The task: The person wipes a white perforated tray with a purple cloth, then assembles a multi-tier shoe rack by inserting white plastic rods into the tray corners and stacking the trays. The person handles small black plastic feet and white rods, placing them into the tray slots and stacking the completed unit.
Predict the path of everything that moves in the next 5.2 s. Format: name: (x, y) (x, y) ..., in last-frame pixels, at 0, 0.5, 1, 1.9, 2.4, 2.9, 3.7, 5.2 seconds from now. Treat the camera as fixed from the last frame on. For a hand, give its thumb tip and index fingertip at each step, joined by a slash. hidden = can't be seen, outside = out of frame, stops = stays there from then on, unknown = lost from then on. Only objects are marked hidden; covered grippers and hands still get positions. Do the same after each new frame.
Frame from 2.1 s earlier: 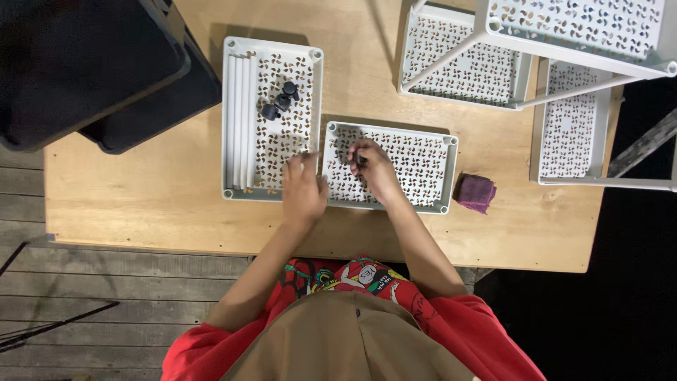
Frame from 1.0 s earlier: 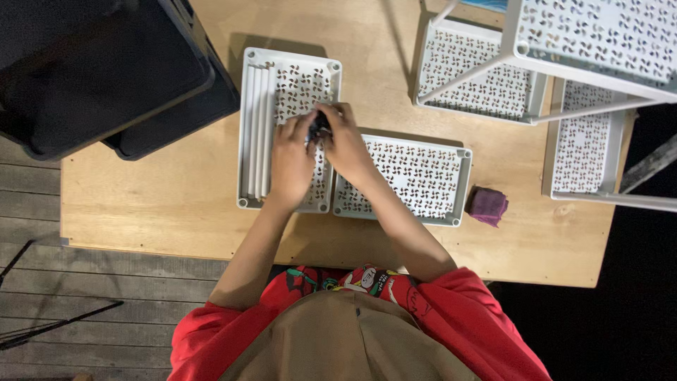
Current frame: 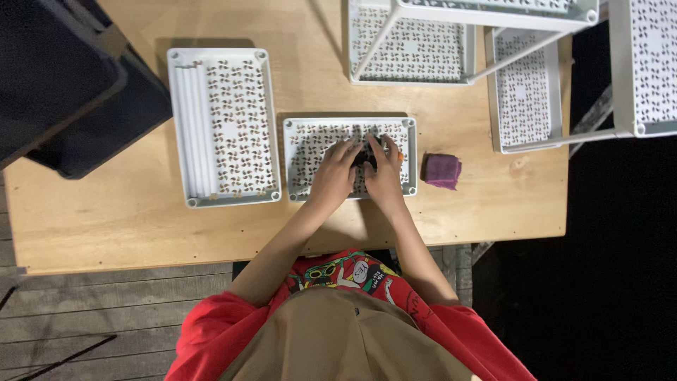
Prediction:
large white perforated tray: (225, 127) (225, 127) (225, 127) (225, 127) (225, 127) (225, 127) (225, 127) (240, 132)
bunch of white plastic rods: (196, 130) (196, 130) (193, 124) (227, 129) (236, 127) (281, 131) (359, 181) (373, 182)
black plastic caster wheel: (359, 159) (341, 155) stops
left hand: (352, 169)/(358, 144) (218, 172)/(184, 147) (236, 180)/(198, 151) (229, 162)/(215, 137) (234, 161)/(222, 139) (275, 176)/(267, 150) (314, 192)/(311, 166) (280, 175)/(272, 147)
right hand: (367, 166)/(369, 137) (258, 160)/(244, 139) (230, 160)/(198, 138) (252, 154)/(240, 120) (250, 160)/(243, 128) (288, 170)/(288, 137) (362, 186)/(349, 173) (318, 207)/(320, 183)

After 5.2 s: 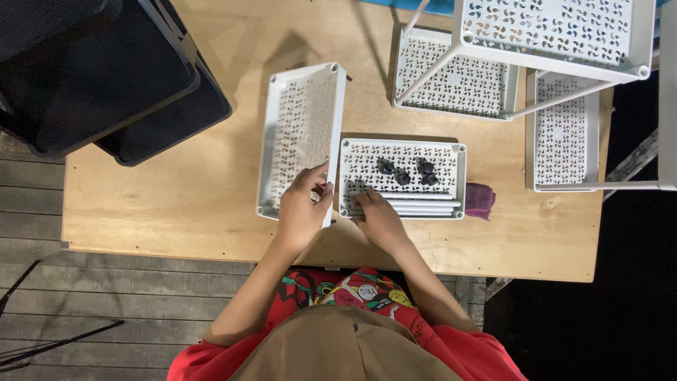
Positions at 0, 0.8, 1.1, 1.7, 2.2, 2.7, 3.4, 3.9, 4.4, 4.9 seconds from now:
large white perforated tray: (301, 143) (313, 140) (309, 143) (320, 150) (317, 154) (320, 162) (320, 162) (320, 162) (316, 167) (302, 171)
small white perforated tray: (403, 179) (403, 179) (403, 179) (436, 183) (442, 182) (441, 186) (442, 181) (444, 169) stops
bunch of white plastic rods: (407, 204) (437, 199) stops
left hand: (332, 186)/(329, 159) (277, 178)/(278, 159) (265, 178)/(269, 163) (275, 173)/(279, 158) (281, 178)/(276, 163) (334, 181)/(337, 163) (377, 200)/(378, 179) (370, 192)/(369, 160) (339, 212)/(333, 169) (300, 221)/(327, 191)
right hand: (354, 222)/(358, 199) (343, 197)/(350, 177) (346, 196)/(352, 177) (370, 193)/(380, 174) (378, 191)/(385, 170) (452, 215)/(466, 195) (455, 221)/(490, 205) (450, 205)/(489, 185) (389, 175)/(398, 147) (372, 184)/(368, 172)

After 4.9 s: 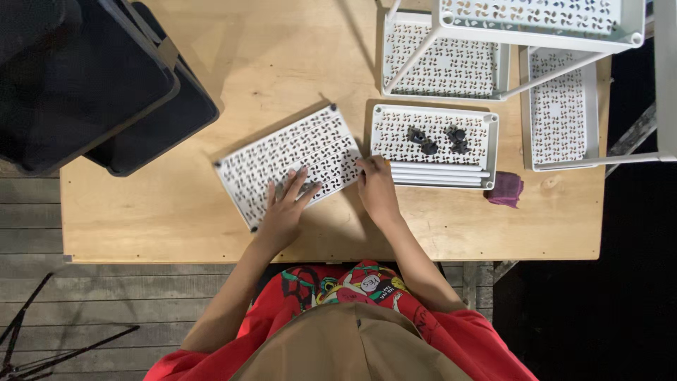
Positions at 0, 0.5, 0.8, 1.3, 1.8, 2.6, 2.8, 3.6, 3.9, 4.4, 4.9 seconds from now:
large white perforated tray: (290, 167) (302, 156) (301, 159) (301, 157) (305, 162) stops
black plastic caster wheel: (428, 146) (428, 146) (428, 146) (428, 146) (428, 146) (429, 170) (431, 166) (387, 132) (375, 129) stops
left hand: (293, 217)/(318, 185) (293, 205)/(317, 185) (304, 200)/(321, 187) (339, 208)/(350, 187) (324, 205)/(348, 187) (410, 171)/(428, 160) (420, 171)/(428, 158) (363, 185)/(348, 149) (364, 187)/(349, 150) stops
right hand: (362, 176)/(358, 164) (364, 198)/(363, 196) (365, 198)/(363, 194) (386, 197)/(381, 191) (387, 208)/(382, 196) (419, 183)/(433, 165) (423, 178)/(433, 160) (379, 141)/(381, 121) (373, 138)/(371, 119) (372, 142)/(368, 127) (365, 148)/(371, 132)

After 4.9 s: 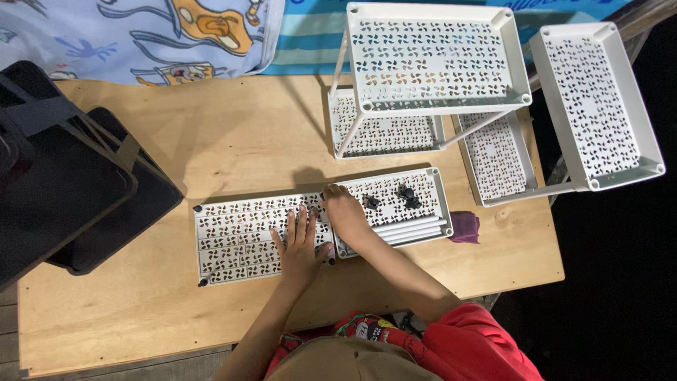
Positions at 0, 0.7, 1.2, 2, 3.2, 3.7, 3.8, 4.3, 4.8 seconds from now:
black plastic caster wheel: (406, 193) (406, 193) (406, 198) (396, 211) (334, 241) (330, 241) (330, 241) (331, 242) (336, 244)
left hand: (331, 245)/(311, 214) (364, 234)/(369, 217) (392, 225)/(389, 194) (380, 229)/(385, 204) (320, 249)/(316, 221) (317, 250)/(319, 224) (317, 250)/(320, 223) (312, 249)/(322, 222) (308, 251)/(322, 222)
right hand: (324, 206)/(327, 190) (403, 214)/(405, 197) (403, 212)/(413, 190) (392, 218)/(394, 203) (333, 249)/(329, 232) (329, 248)/(328, 233) (328, 248)/(329, 233) (326, 248)/(335, 239) (328, 251)/(344, 240)

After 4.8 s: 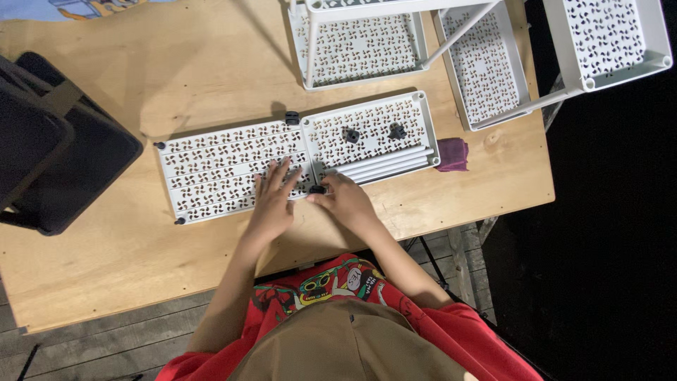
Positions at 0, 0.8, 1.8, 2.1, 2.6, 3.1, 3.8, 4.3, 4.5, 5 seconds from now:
black plastic caster wheel: (350, 134) (354, 142) (342, 162) (309, 171) (237, 174) (169, 158) (157, 163) stops
left hand: (291, 200)/(301, 169) (336, 165)/(339, 134) (335, 166)/(337, 156) (290, 179)/(289, 167) (205, 201)/(198, 185) (173, 181)/(150, 155) (171, 162)/(154, 152) (166, 162)/(157, 151) (170, 162)/(156, 154) (173, 162)/(148, 154)
right hand: (310, 198)/(326, 186) (360, 157)/(364, 135) (348, 166)/(348, 153) (312, 180)/(309, 163) (242, 184)/(234, 164) (173, 169)/(162, 152) (162, 162)/(147, 151) (158, 162)/(146, 152) (162, 160)/(150, 150) (169, 161)/(158, 154)

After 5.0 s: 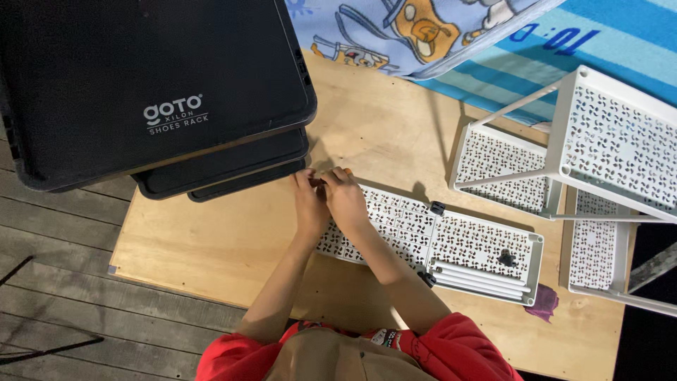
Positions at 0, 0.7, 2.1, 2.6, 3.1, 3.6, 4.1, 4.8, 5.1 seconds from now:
black plastic caster wheel: (316, 182) (326, 182) (345, 187) stops
black plastic caster wheel: (506, 257) (506, 257) (506, 257) (506, 257) (508, 272) (540, 277) (574, 296) (459, 265) (388, 246)
left hand: (324, 186)/(313, 171) (323, 188)/(317, 171) (501, 277)/(519, 268) (488, 281)/(504, 258) (479, 284)/(494, 258) (512, 286)/(535, 270) (539, 297)/(555, 282) (413, 261)/(422, 251) (331, 249)/(329, 230)
right hand: (327, 186)/(323, 177) (325, 196)/(333, 167) (514, 286)/(520, 276) (511, 286)/(527, 272) (498, 277)/(511, 263) (521, 281)/(535, 268) (554, 300)/(570, 282) (450, 275)/(454, 255) (388, 254)/(386, 234)

